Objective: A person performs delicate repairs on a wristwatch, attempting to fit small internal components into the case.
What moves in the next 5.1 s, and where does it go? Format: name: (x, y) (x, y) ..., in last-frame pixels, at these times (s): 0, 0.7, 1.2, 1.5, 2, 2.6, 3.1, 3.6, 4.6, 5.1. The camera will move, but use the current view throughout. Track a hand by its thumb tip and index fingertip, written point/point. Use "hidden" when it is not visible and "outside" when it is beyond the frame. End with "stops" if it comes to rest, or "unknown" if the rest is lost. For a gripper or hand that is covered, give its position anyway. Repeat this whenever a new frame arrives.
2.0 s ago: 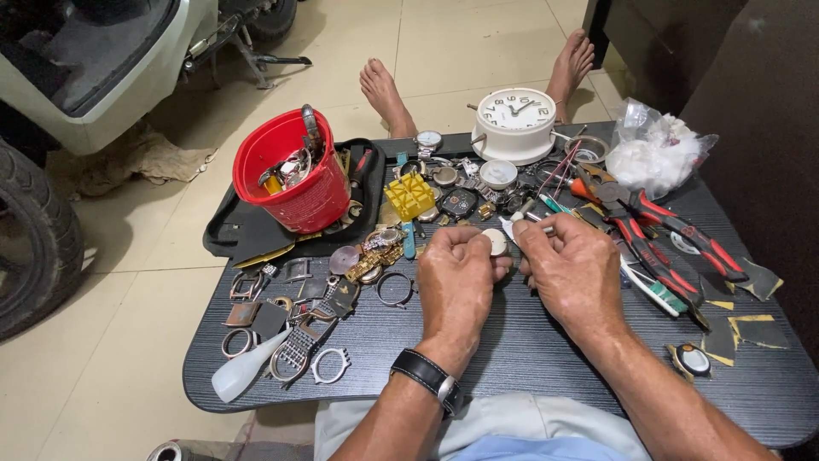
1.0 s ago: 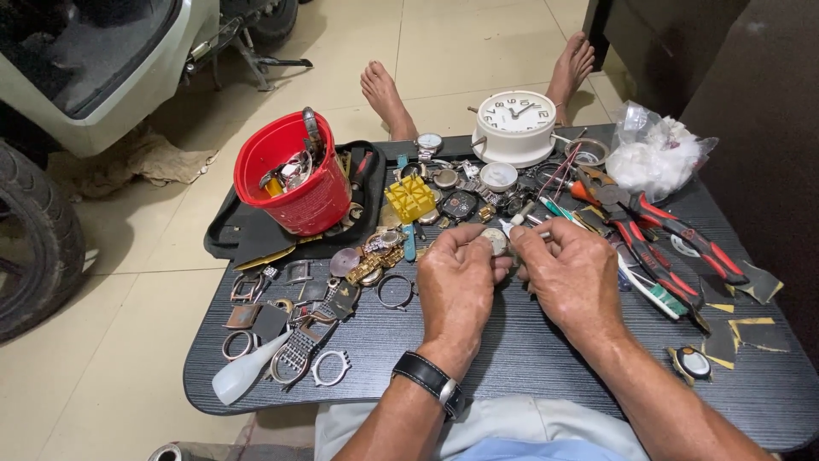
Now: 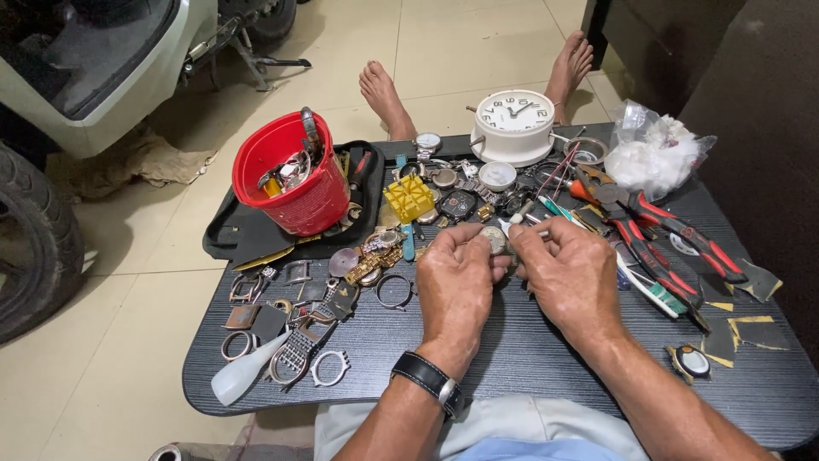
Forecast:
left hand: (477, 243)/(481, 230) (477, 244)/(476, 229) (478, 242)/(476, 231) (478, 245)/(478, 231) (478, 250)/(482, 229) (494, 259)/(493, 233) (492, 260)/(478, 226) (491, 260)/(475, 226) (494, 260)/(488, 227) (485, 258)/(488, 232)

